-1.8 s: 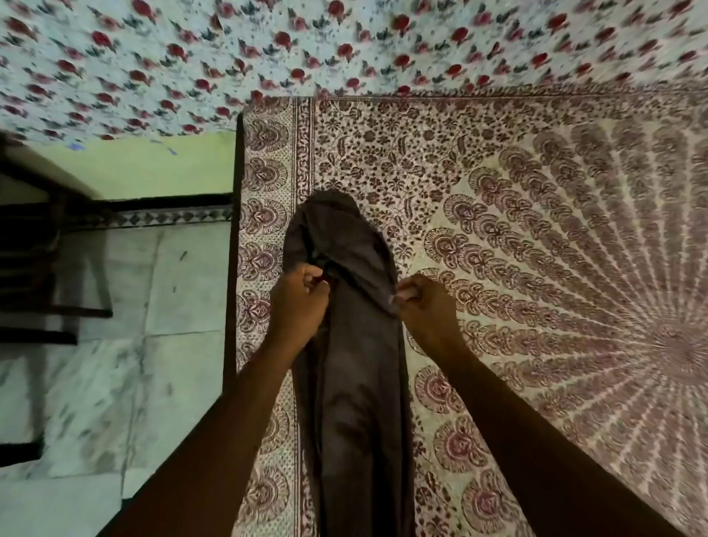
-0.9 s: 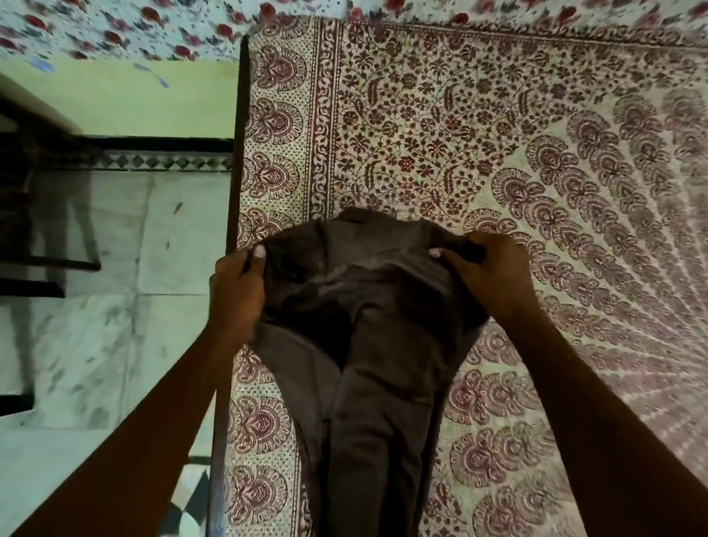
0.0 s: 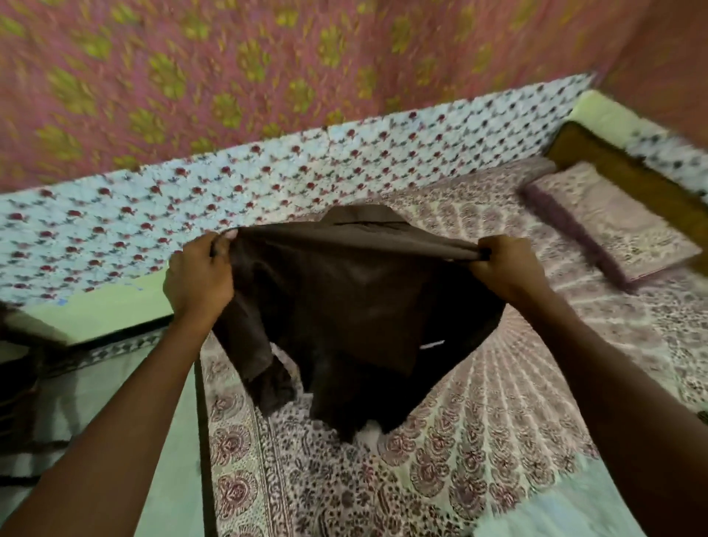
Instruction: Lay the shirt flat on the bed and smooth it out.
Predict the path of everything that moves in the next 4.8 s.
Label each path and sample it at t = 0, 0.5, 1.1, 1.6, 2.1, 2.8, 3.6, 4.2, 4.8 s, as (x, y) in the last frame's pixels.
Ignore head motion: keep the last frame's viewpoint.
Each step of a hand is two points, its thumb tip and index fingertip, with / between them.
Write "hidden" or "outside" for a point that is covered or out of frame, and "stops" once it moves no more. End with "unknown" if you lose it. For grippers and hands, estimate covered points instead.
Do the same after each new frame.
dark brown long-sleeved shirt: (354, 316) (516, 321) (559, 336) (646, 362) (580, 306) (491, 299) (461, 318) (445, 308) (439, 304)
left hand: (226, 230)/(226, 243) (360, 239)/(356, 295) (418, 246)/(403, 280) (532, 359)/(529, 375) (435, 255)/(453, 253) (409, 281)/(396, 250) (406, 293)/(391, 296) (392, 259)/(385, 262) (408, 282)/(399, 274)
right hand: (466, 259)/(476, 266) (614, 266)/(652, 260) (669, 257)/(707, 228) outside (640, 190)/(634, 185) (536, 226)/(533, 215) (478, 268)/(469, 250) (446, 234)/(447, 234) (428, 267)/(425, 257)

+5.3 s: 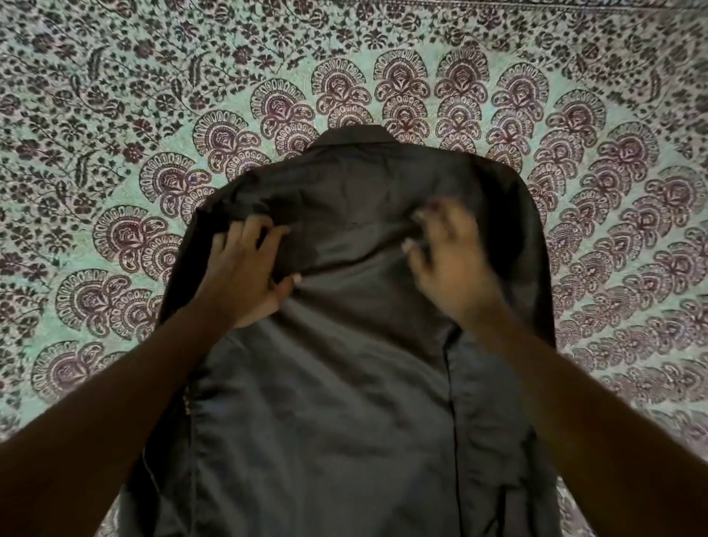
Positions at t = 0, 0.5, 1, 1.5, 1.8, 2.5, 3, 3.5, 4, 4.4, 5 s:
dark brown long-sleeved shirt: (343, 354) (359, 373) (370, 399) (375, 424) (373, 424) (372, 470) (368, 473) (370, 493) (372, 486) (376, 505) (372, 492)
left hand: (298, 279)/(280, 229) (314, 299)/(290, 232) (376, 406)/(348, 325) (368, 446)/(342, 390) outside/(283, 480) outside outside outside outside outside outside
right hand: (410, 243)/(418, 217) (535, 301)/(525, 254) (539, 412)/(531, 381) (504, 464)/(498, 407) (477, 521)/(483, 459) outside outside outside outside outside outside

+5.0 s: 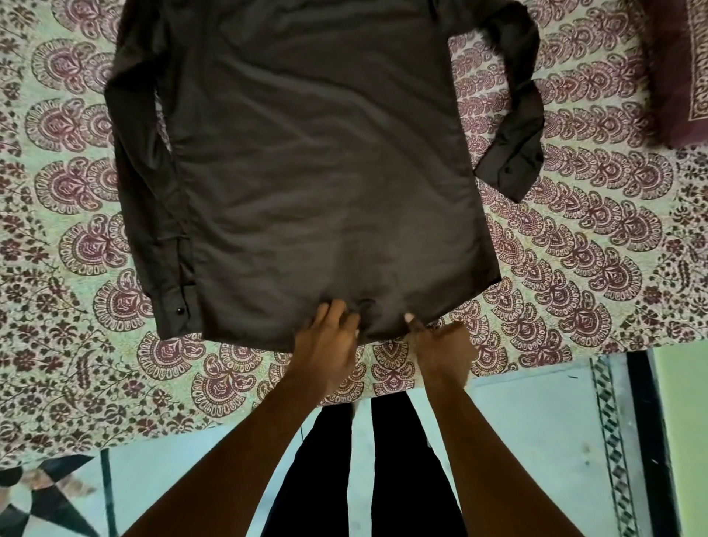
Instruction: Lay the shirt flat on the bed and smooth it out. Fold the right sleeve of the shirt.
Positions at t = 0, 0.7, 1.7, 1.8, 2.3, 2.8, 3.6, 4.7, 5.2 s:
dark brown long-sleeved shirt: (321, 155) (321, 161) (329, 142) (341, 133) (376, 81) (440, 32) (450, 21) (316, 101) (316, 101)
left hand: (353, 337)/(354, 321) (386, 322)/(343, 262) (470, 206)/(458, 156) (473, 207)/(460, 153) (508, 142)/(481, 131) (582, 20)/outside (556, 22)/outside (382, 31)/outside (386, 30)/outside
right hand: (404, 319)/(427, 340) (417, 295)/(429, 265) (537, 157)/(540, 157) (575, 136)/(576, 132) outside outside outside outside outside

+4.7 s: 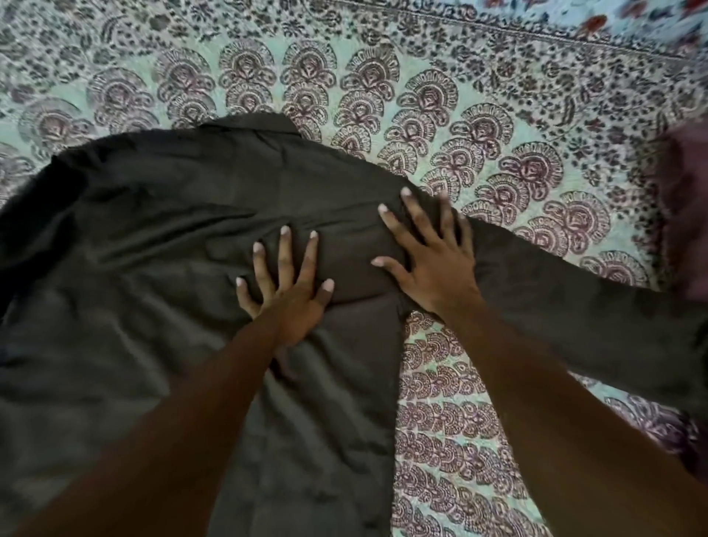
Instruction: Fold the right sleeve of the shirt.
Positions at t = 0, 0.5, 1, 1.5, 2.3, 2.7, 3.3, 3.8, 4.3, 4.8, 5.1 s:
left hand: (331, 279)/(313, 235) (333, 283)/(316, 235) (434, 320)/(404, 232) (431, 327)/(406, 235) (519, 359)/(528, 297) (498, 355)/(507, 318) (358, 502)/(351, 453) outside/(285, 462) outside/(268, 520) outside outside
right hand: (377, 259)/(388, 209) (395, 254)/(421, 208) (535, 304)/(555, 263) (532, 337)/(556, 294) (707, 394)/outside (625, 397)/(644, 333) (354, 388)/(349, 324) (309, 379)/(322, 320) (304, 489)/(328, 428) outside outside

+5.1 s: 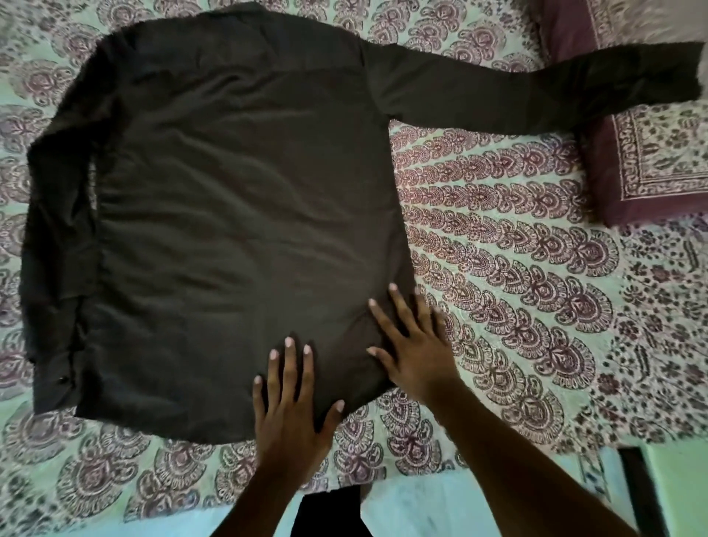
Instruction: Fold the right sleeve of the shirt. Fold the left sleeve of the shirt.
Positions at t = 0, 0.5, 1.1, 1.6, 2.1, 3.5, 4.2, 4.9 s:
dark brown long-sleeved shirt: (243, 221) (243, 221) (243, 221) (243, 221) (243, 221) (243, 221) (242, 187) (178, 182)
left hand: (342, 400)/(305, 351) (258, 331)/(231, 296) (239, 348)/(206, 298) (176, 410)/(134, 369) (143, 421)/(104, 385) (100, 232)/(87, 186) (85, 200)/(57, 162) outside
right hand: (371, 348)/(376, 303) (299, 280)/(322, 235) (350, 351)/(381, 309) (353, 366)/(407, 337) (251, 354)/(281, 307) (134, 317)/(123, 279) (130, 159)/(141, 127) outside/(0, 128)

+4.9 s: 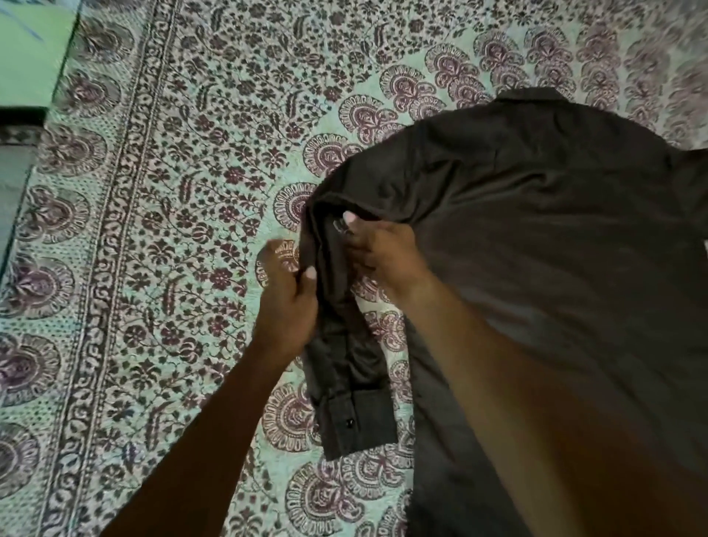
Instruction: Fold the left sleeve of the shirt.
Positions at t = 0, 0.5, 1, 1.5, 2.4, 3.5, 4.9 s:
dark brown long-sleeved shirt: (559, 321) (518, 323) (464, 306) (436, 276) (409, 262) (553, 316) (553, 316)
left hand: (317, 265)/(293, 246) (221, 249)/(218, 266) (123, 219)/(114, 227) (74, 188)/(69, 185) (92, 244)/(84, 215) (398, 207)/(415, 177) (496, 264)/(488, 203)
right hand: (343, 217)/(349, 231) (245, 246)/(260, 249) (265, 238)/(224, 266) (216, 258)/(217, 263) (161, 201)/(187, 166) (439, 236)/(466, 214) (512, 307)/(525, 260)

